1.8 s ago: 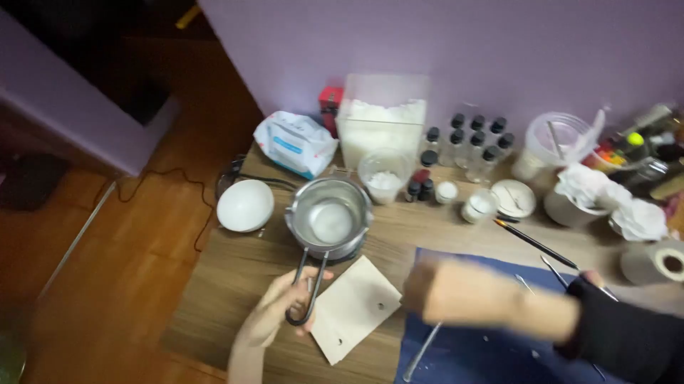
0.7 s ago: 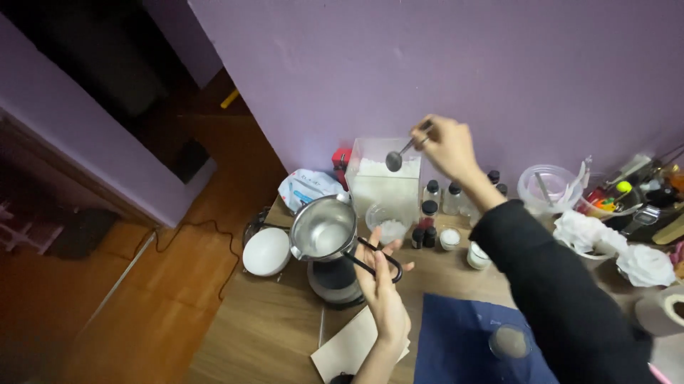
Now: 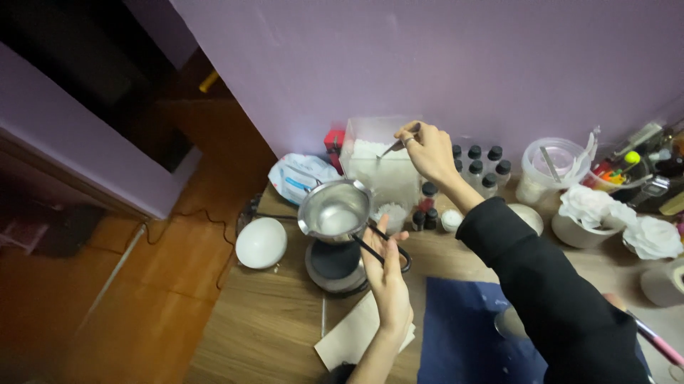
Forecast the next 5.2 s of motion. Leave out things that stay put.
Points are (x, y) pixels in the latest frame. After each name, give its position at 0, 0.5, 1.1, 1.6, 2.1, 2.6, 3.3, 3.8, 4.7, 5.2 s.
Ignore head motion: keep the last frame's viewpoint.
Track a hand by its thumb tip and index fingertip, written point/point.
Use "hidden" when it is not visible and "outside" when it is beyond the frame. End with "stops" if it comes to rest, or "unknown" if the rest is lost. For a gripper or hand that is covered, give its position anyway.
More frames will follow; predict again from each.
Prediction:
steel melting pot with black handle: (337, 210) (342, 202) (348, 193) (348, 192) (347, 191) (303, 187) (311, 187) (306, 187) (348, 195) (350, 196)
metal spoon: (393, 146) (397, 142) (417, 126) (385, 164) (410, 127) (394, 149) (376, 142) (388, 151) (393, 151) (404, 134)
left hand: (389, 242)/(376, 221) (395, 239)/(379, 216) (392, 230)/(380, 208) (392, 231)/(381, 208) (392, 235)/(378, 208) (343, 236)/(333, 208) (344, 238)/(339, 209) (341, 237)/(336, 208) (401, 240)/(388, 211) (403, 240)/(387, 214)
right hand: (404, 133)/(396, 138) (412, 131)/(405, 130) (446, 114)/(437, 112) (390, 158)/(381, 162) (427, 110)/(421, 112) (401, 140)/(398, 139) (383, 137)/(379, 133) (400, 136)/(397, 138) (415, 145)/(405, 142) (438, 127)/(428, 123)

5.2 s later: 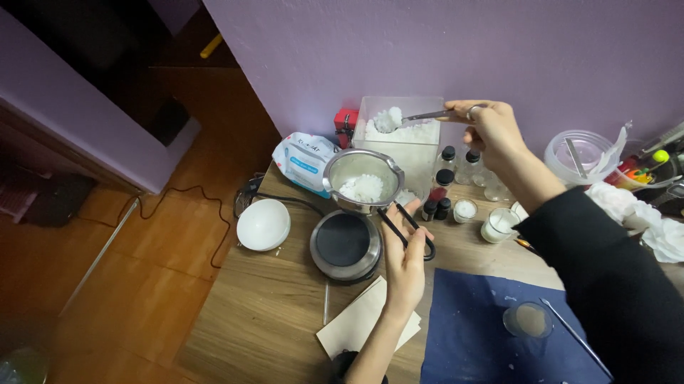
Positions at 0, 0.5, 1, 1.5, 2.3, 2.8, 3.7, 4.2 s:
steel melting pot with black handle: (362, 180) (362, 179) (338, 186) (288, 199) (309, 166) (328, 163) (334, 161) (335, 161)
metal spoon: (423, 116) (396, 172) (420, 127) (407, 135) (426, 119) (437, 113) (391, 127) (388, 127)
left hand: (417, 230)/(401, 201) (414, 234)/(396, 203) (404, 239)/(386, 205) (370, 233)/(342, 204) (347, 223)/(340, 191) (359, 224)/(357, 192) (364, 222)/(362, 190) (364, 225)/(363, 192)
right hand: (461, 111)/(449, 106) (420, 175)/(404, 172) (429, 120)/(423, 119) (421, 126)/(414, 128) (460, 114)/(444, 110) (471, 106)/(462, 104) (419, 116)/(409, 113) (419, 115)/(410, 114)

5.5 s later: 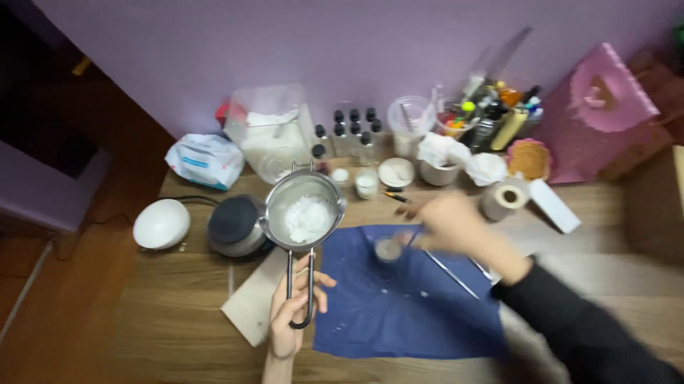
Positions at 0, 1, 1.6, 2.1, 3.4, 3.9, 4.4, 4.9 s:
steel melting pot with black handle: (303, 210) (370, 280) (385, 269) stops
left hand: (304, 293)/(311, 257) (319, 337)/(344, 319) (338, 298)/(342, 282) (378, 255)/(378, 241) (360, 239)/(360, 215) (378, 246)/(376, 233) (379, 278)/(393, 260) (385, 265)/(390, 252)
right hand: (402, 241)/(401, 215) (375, 206)/(371, 185) (496, 241)/(515, 265) (404, 206)/(388, 185) (400, 163)/(404, 164) (426, 196)/(439, 204) (436, 215)/(449, 219) (450, 246)/(456, 243)

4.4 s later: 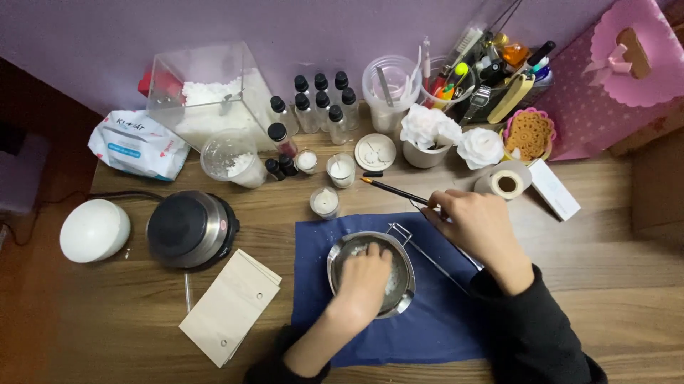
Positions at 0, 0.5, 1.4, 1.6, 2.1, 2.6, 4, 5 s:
thin straight metal tool: (435, 262) (435, 262) (435, 262) (435, 262) (435, 262) (435, 262) (477, 253) (471, 271)
left hand: (366, 281)/(380, 259) (370, 275)/(375, 259) (378, 272)/(386, 251) (378, 282)/(383, 262) (367, 264)/(373, 252) (379, 264)/(393, 249) (395, 275)/(373, 270) (351, 271)/(372, 259)
right hand: (427, 210)/(442, 214) (443, 236)/(450, 231) (422, 308)/(426, 304) (436, 309)/(438, 298) (418, 267)/(410, 265) (424, 259)/(434, 254) (446, 260)/(445, 251) (447, 278)/(439, 266)

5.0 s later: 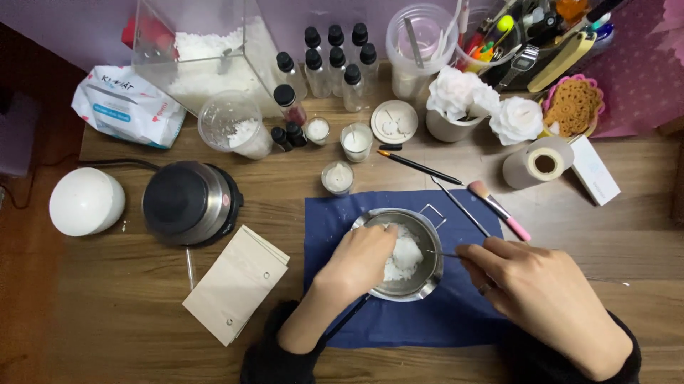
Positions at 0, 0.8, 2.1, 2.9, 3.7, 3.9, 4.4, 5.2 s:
thin straight metal tool: (502, 263) (499, 274) (476, 265) (496, 272) (462, 267) (453, 263) (450, 278) (449, 283)
white wax chunk: hidden (403, 255) (391, 249) (412, 253) (389, 250) (379, 242) (379, 259) (375, 255)
left hand: (363, 253)/(387, 241) (419, 267)/(402, 260) (415, 238)/(390, 247) (426, 267)/(434, 251) (399, 260)/(404, 237) (390, 252)/(388, 229) (394, 269)/(391, 259) (400, 275)/(386, 242)
right hand: (473, 269)/(465, 256) (452, 285)/(462, 282) (454, 274)/(432, 256) (443, 267)/(460, 271) (430, 260)/(428, 252) (423, 258)/(418, 244) (417, 274)/(414, 264) (419, 271)/(407, 264)

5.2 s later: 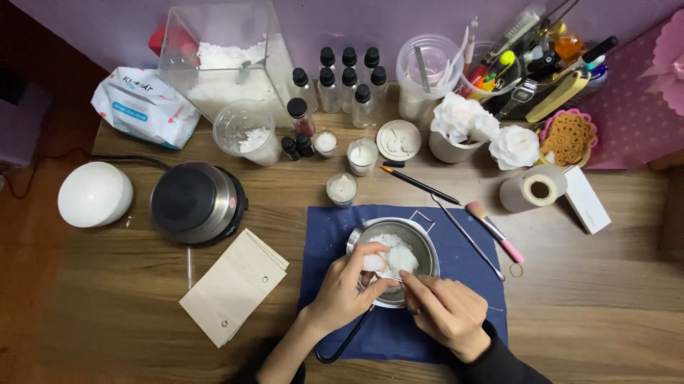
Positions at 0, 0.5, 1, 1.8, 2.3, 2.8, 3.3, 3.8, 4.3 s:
left hand: (396, 284)/(384, 251) (393, 281)/(379, 260) (392, 280)/(374, 260) (399, 286)/(379, 258) (398, 280)/(379, 264) (393, 284)/(379, 264) (396, 294)/(377, 271) (383, 274)/(379, 265) (384, 272)/(382, 238)
right hand: (415, 281)/(403, 273) (410, 284)/(402, 269) (419, 284)/(402, 271) (410, 284)/(406, 272) (407, 282)/(402, 269) (406, 287)/(401, 274) (405, 293)/(402, 280) (412, 282)/(408, 273) (413, 280)/(407, 270)

